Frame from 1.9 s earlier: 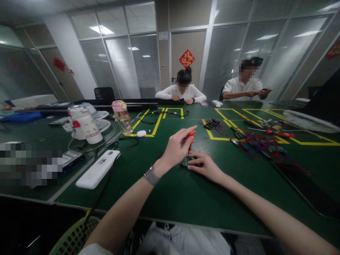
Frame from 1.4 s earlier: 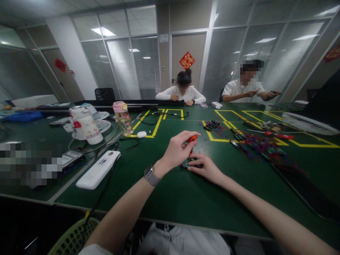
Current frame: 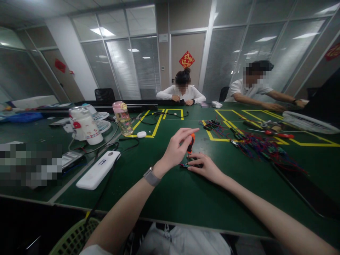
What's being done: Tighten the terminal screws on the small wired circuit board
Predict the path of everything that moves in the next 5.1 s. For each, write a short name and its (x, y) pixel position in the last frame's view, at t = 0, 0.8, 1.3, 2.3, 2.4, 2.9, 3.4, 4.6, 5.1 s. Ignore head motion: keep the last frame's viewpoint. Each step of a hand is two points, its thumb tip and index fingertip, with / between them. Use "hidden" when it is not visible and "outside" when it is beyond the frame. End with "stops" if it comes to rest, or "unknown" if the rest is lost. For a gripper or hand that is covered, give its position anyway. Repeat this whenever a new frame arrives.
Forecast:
left hand: (193, 137)/(200, 131) (196, 139)/(198, 134) (193, 138)/(199, 129) (192, 138)/(198, 130) (193, 138)/(198, 130) (194, 139)/(193, 133) (193, 139)/(193, 133) (194, 139)/(196, 129) (193, 138)/(193, 134)

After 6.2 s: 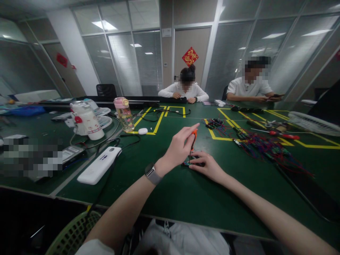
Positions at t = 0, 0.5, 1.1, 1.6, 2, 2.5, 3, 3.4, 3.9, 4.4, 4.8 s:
left hand: (195, 135)/(203, 126) (197, 137)/(202, 130) (195, 136)/(199, 127) (195, 136)/(202, 127) (194, 133)/(203, 128) (198, 137)/(204, 130) (200, 139)/(203, 132) (201, 139)/(202, 137) (197, 136)/(200, 133) (196, 134)/(203, 128) (196, 134)/(201, 128)

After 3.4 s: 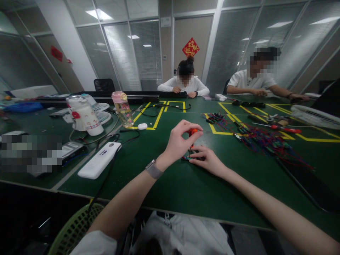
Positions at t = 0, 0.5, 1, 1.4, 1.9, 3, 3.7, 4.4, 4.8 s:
left hand: (202, 133)/(203, 131) (197, 130)/(201, 127) (196, 128)/(204, 122) (196, 128)/(201, 122) (197, 130)/(203, 122) (197, 132)/(202, 122) (198, 131)/(200, 125) (197, 134)/(203, 121) (196, 134)/(200, 115)

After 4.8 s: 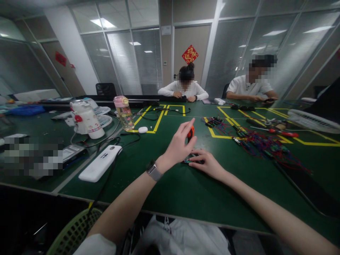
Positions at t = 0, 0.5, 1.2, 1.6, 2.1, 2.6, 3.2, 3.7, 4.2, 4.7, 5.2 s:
left hand: (195, 137)/(199, 119) (195, 136)/(197, 123) (194, 137)/(203, 126) (198, 137)/(202, 127) (195, 135)/(200, 127) (195, 135)/(199, 126) (194, 134)/(198, 127) (197, 136)/(200, 129) (200, 140)/(202, 129) (195, 135)/(199, 124) (192, 133)/(199, 123)

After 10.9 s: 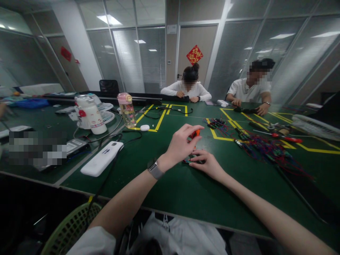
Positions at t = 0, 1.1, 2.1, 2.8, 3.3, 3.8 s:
left hand: (200, 137)/(205, 129) (201, 138)/(207, 127) (200, 138)/(206, 128) (201, 137)/(206, 128) (196, 132)/(203, 122) (198, 133)/(206, 129)

